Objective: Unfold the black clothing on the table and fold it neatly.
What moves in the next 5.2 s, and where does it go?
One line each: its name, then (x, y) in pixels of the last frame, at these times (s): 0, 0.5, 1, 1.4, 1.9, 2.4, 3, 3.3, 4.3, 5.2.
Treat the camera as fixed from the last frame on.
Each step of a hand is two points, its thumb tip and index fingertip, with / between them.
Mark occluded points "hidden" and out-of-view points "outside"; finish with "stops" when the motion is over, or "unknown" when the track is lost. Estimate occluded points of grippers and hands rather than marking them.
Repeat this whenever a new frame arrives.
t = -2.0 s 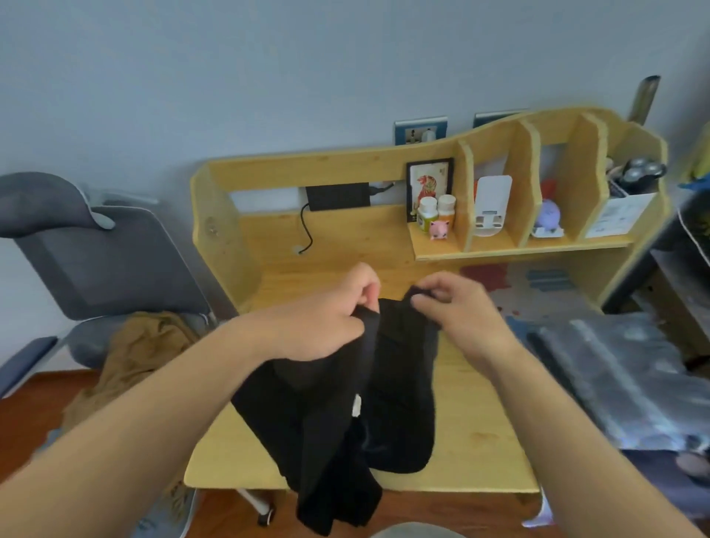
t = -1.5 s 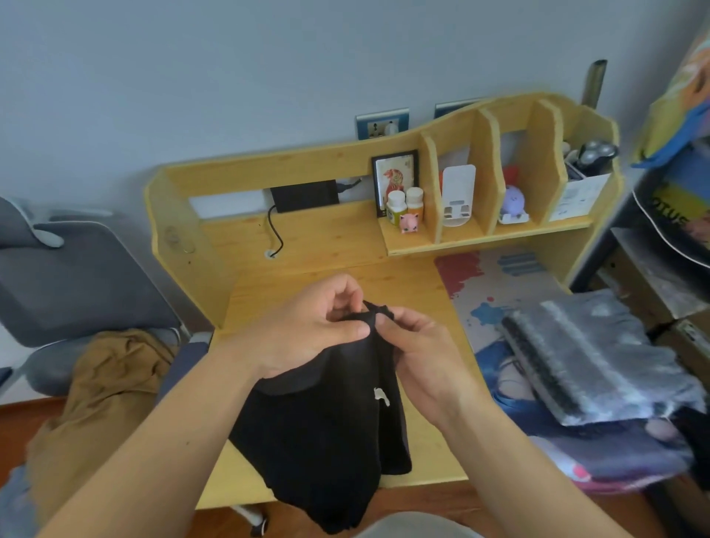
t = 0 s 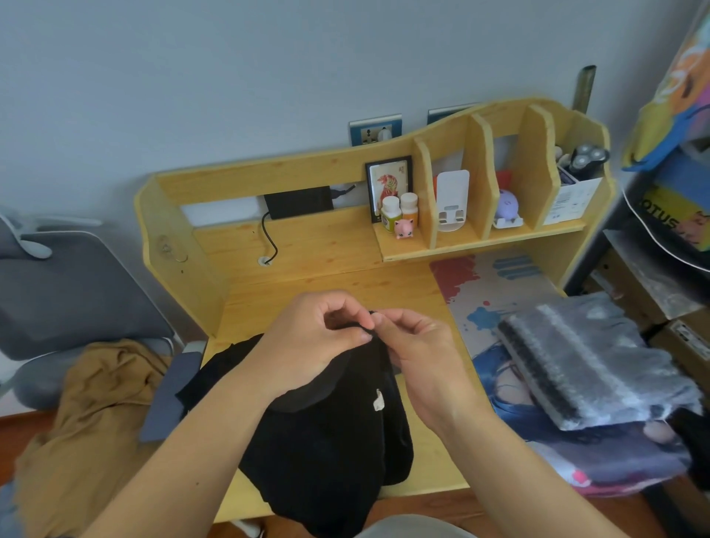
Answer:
black garment: (322, 433) (321, 425) (329, 280) (360, 197) (398, 223) (388, 215) (398, 259) (405, 282) (407, 263) (350, 311)
left hand: (369, 332)/(376, 327) (373, 327)/(380, 308) (320, 111)/(328, 91) (372, 70)/(363, 45) (416, 108)/(399, 83) (293, 136)/(289, 149) (380, 246)/(392, 252) (379, 193)/(409, 205) (399, 348)/(353, 366) (364, 157)/(339, 134)
right hand: (375, 318)/(364, 319) (372, 324)/(364, 317) outside outside outside outside outside outside outside (349, 38)/(338, 51)

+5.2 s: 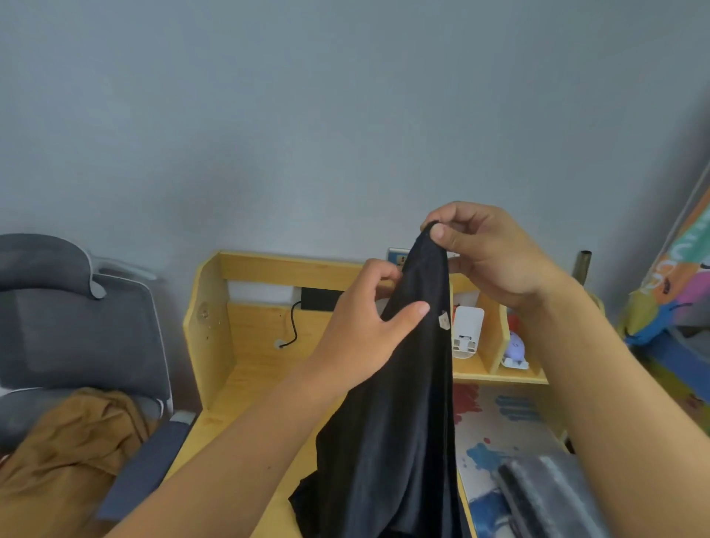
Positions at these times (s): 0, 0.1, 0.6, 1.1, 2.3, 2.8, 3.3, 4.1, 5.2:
black garment: (394, 422) (395, 423) (428, 440) (425, 432) (391, 420) (398, 442) (421, 427) (417, 451) (415, 459)
left hand: (426, 302)/(410, 281) (422, 312)/(417, 309) (442, 357)/(436, 371) (418, 333)/(415, 332) (370, 308)/(385, 313) (395, 356)/(391, 335) (394, 432)/(390, 442) (393, 518)/(387, 523) (335, 451)/(358, 443)
right hand: (433, 231)/(422, 233) (436, 234)/(426, 238) (448, 233)/(440, 236) (456, 241)/(444, 242) (427, 240)/(413, 250) (407, 279)/(404, 291) (455, 231)/(442, 238) (460, 273)/(449, 283) (447, 276)/(436, 291)

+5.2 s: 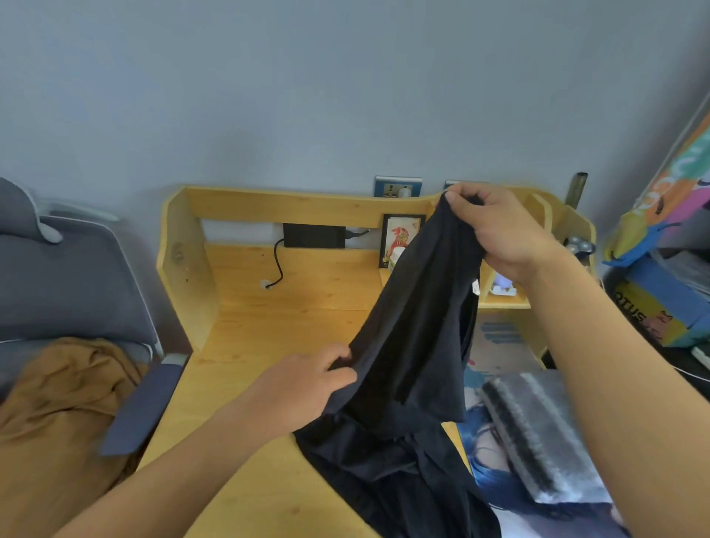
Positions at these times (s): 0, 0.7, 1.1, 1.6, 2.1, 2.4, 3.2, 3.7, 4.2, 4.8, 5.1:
black garment: (410, 383) (416, 392) (415, 392) (428, 387) (410, 401) (406, 397) (354, 310) (318, 227) (327, 409) (331, 423) (330, 419)
left hand: (329, 381)/(351, 372) (353, 407)/(338, 418) (349, 406)/(344, 384) (415, 389)/(404, 396) (398, 337)/(392, 279) (430, 301)/(428, 284) (242, 179)/(214, 185) (212, 109)/(201, 109) (237, 454)/(235, 455) (238, 464)/(247, 460) (237, 459)/(245, 458)
right hand: (446, 195)/(433, 212) (463, 180)/(450, 195) (457, 184)/(444, 197) (458, 189)/(446, 210) (434, 227)/(426, 243) (435, 223)/(428, 240) (454, 152)/(447, 160) (518, 56)/(504, 65) (432, 391)/(428, 402) (457, 411)/(449, 404) (459, 400)/(453, 391)

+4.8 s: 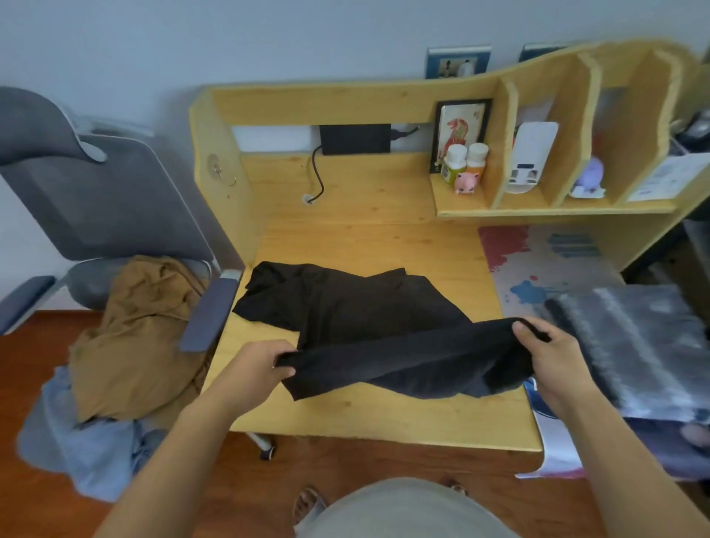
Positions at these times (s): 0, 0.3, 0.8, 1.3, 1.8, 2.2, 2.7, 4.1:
black garment: (377, 333) (375, 329) (369, 341) (375, 360) (378, 361) (370, 359) (370, 319) (364, 325)
left hand: (291, 365)/(298, 361) (289, 360)/(296, 360) (283, 417)/(293, 412) (293, 444)/(297, 450) (334, 440)/(321, 440) (303, 407)/(285, 396) (377, 366)/(377, 342) (366, 369)/(375, 361)
right hand: (515, 326)/(506, 319) (519, 314)/(512, 306) (495, 387)/(482, 378) (500, 437)/(473, 434) (496, 417)/(476, 414) (489, 385)/(473, 392) (372, 387)/(394, 389) (380, 366)/(379, 374)

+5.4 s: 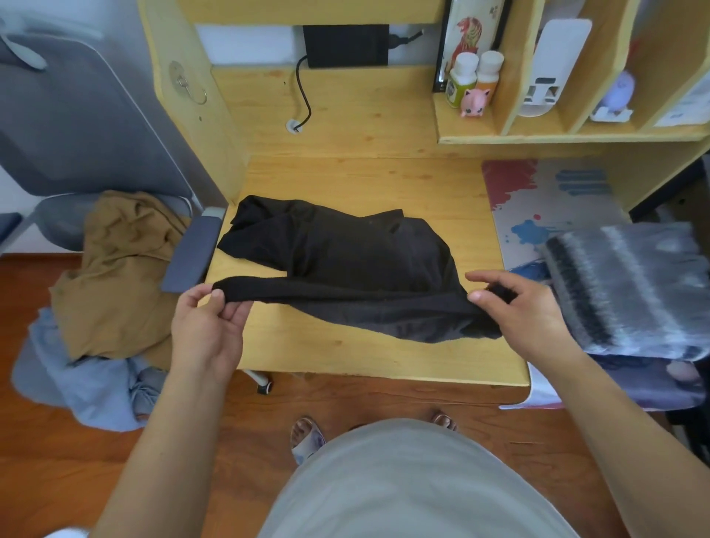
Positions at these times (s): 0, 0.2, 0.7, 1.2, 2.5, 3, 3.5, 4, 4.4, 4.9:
black garment: (361, 272) (343, 267) (350, 264) (335, 61) outside outside (335, 232) (351, 294) (356, 282) (340, 130)
left hand: (219, 298)/(217, 285) (194, 282)/(196, 258) (198, 280)/(208, 265) outside unknown
right hand: (470, 292)/(466, 277) (475, 322)/(465, 317) (530, 289)/(506, 253) outside unknown

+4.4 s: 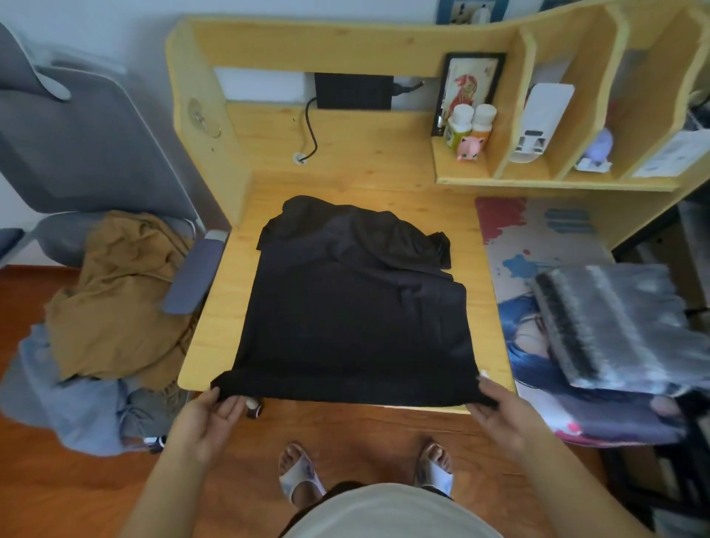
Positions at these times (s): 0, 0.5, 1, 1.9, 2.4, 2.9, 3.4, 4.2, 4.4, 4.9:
black garment: (355, 311) (350, 178) outside outside (330, 133) (340, 241) (347, 291) (351, 268) (351, 272) (350, 289)
left hand: (220, 397)/(223, 389) (112, 91)/(115, 70) unknown
right hand: (462, 385)/(471, 381) (545, 93)/(540, 85) unknown

